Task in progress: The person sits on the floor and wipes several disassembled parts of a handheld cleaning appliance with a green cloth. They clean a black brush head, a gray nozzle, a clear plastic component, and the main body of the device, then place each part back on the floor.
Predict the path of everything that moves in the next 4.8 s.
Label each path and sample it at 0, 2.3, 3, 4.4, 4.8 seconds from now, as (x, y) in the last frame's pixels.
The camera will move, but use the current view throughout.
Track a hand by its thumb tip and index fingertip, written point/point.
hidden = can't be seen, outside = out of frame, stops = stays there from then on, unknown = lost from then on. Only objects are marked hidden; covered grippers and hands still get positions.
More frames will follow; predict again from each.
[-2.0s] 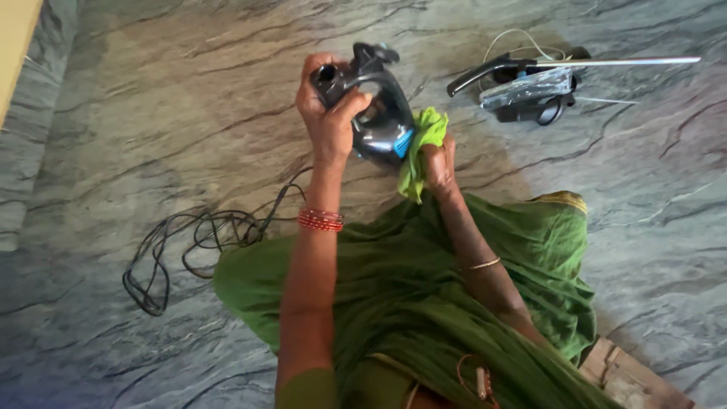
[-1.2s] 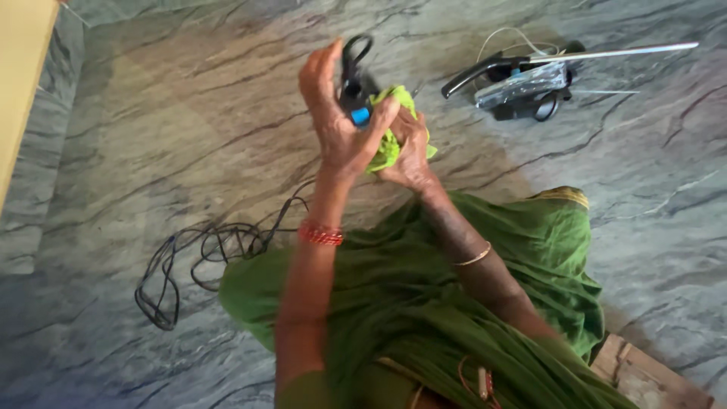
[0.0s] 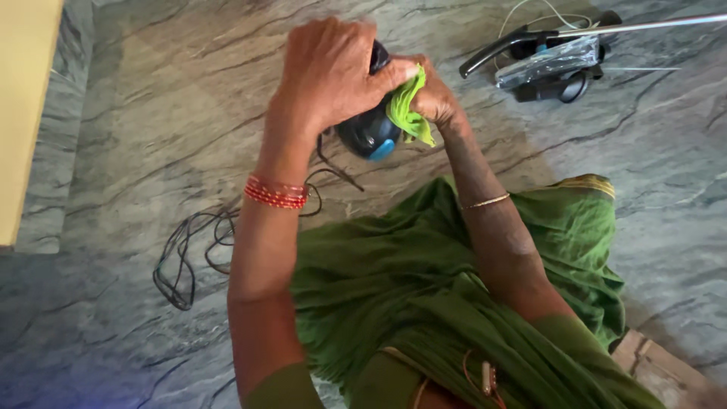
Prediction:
black and blue handheld vacuum body: (366, 125) (337, 82) (330, 87) (388, 168) (404, 189)
lime green cloth: (409, 108) (373, 121) (368, 85) (489, 128) (562, 131)
left hand: (412, 64)/(358, 54) outside/(280, 4) outside/(267, 7) (289, 300)/(265, 258) (201, 257)/(214, 230)
right hand: (390, 101)/(391, 67) (359, 133)/(381, 98) (361, 54)/(352, 51) (513, 111)/(480, 93) (585, 120)/(558, 84)

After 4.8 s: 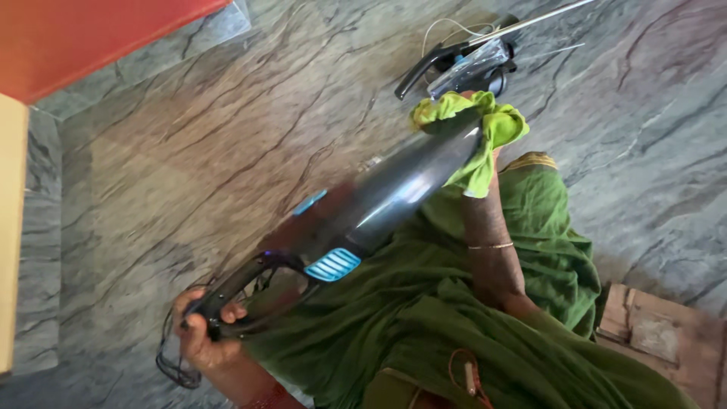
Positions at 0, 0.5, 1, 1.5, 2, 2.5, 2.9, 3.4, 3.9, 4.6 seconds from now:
black and blue handheld vacuum body: (358, 216) (369, 243) (371, 221) (396, 166) (403, 172) (358, 161) (416, 172) (186, 231) (144, 297) (106, 391)
lime green cloth: (483, 131) (486, 146) (476, 126) (456, 147) (457, 149) (404, 193) (494, 114) (368, 273) (412, 152) (374, 281)
black power cord: (176, 347) (176, 347) (176, 347) (176, 347) (176, 347) (176, 347) (176, 347) (176, 347) (176, 347) (229, 282)
left hand: (193, 322)/(203, 297) (243, 314)/(260, 301) (270, 312)/(283, 297) (310, 296)/(309, 274) (383, 284)/(373, 270) (351, 254)/(344, 243) (377, 268)/(364, 248) (287, 267)/(263, 252) (249, 294)/(233, 284) (137, 371)/(121, 359)
right hand: (495, 116)/(467, 94) (516, 125)/(485, 102) (499, 129)/(462, 108) (471, 134)/(431, 118) (454, 141)/(431, 123) (382, 193)/(402, 143) (468, 124)/(465, 113) (367, 296)/(337, 241) (429, 147)/(393, 143) (378, 290)/(359, 279)

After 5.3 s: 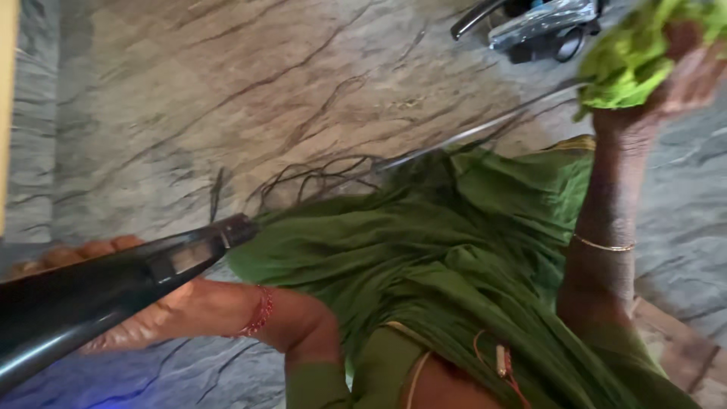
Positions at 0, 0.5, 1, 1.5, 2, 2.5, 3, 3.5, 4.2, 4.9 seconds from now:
black and blue handheld vacuum body: (85, 301) (135, 315) (83, 126) (301, 56) (339, 17) outside (336, 13) (347, 27) stops
lime green cloth: (636, 62) (608, 104) (588, 134) (573, 157) (564, 153) (565, 150) (560, 156) (566, 152) (573, 139) (594, 110)
black power cord: (335, 176) (371, 159) (398, 146) (418, 136) (414, 108) (412, 103) (390, 128) (353, 147) (376, 138) (360, 120)
left hand: (63, 323)/(45, 277) (116, 284)/(97, 258) (279, 133)/(276, 134) (355, 120)/(348, 123) (371, 101)/(366, 104) (383, 76)/(378, 80) (352, 86)/(347, 99) (276, 172)/(263, 170) (296, 162)/(295, 164) (172, 165)/(142, 159)

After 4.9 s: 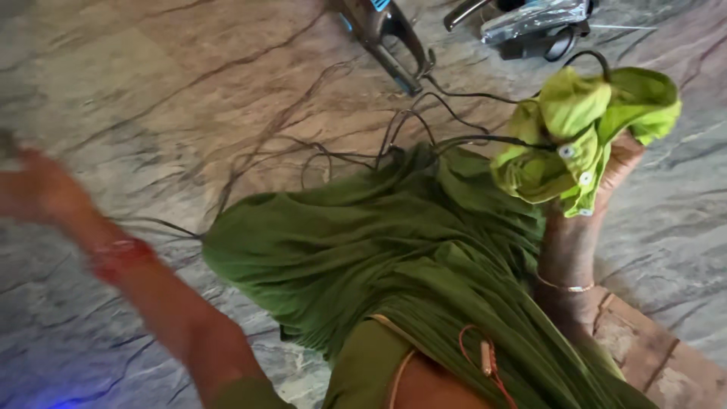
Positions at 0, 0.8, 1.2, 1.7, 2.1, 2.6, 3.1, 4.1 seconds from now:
lime green cloth: (579, 134) (563, 112) (588, 96) (639, 100) (528, 133) (487, 183) (528, 180) (376, 159)
black power cord: (369, 153) (349, 170) (358, 165) (349, 137) (231, 169) (147, 253) (164, 258) (171, 250)
left hand: (113, 166)/(71, 157) (475, 204)/(460, 167) (454, 163)/(438, 131) (273, 129)/(274, 128) (70, 170)/(67, 180) (74, 273)/(36, 275) (305, 207)/(291, 183) (376, 241)/(374, 238)
right hand: (601, 122)/(595, 108) (642, 70)/(591, 38) (671, 48)/(627, 24) (686, 98)/(662, 86) (573, 115)/(548, 109) (508, 175)/(488, 160) (559, 170)/(551, 155) (368, 178)/(362, 156)

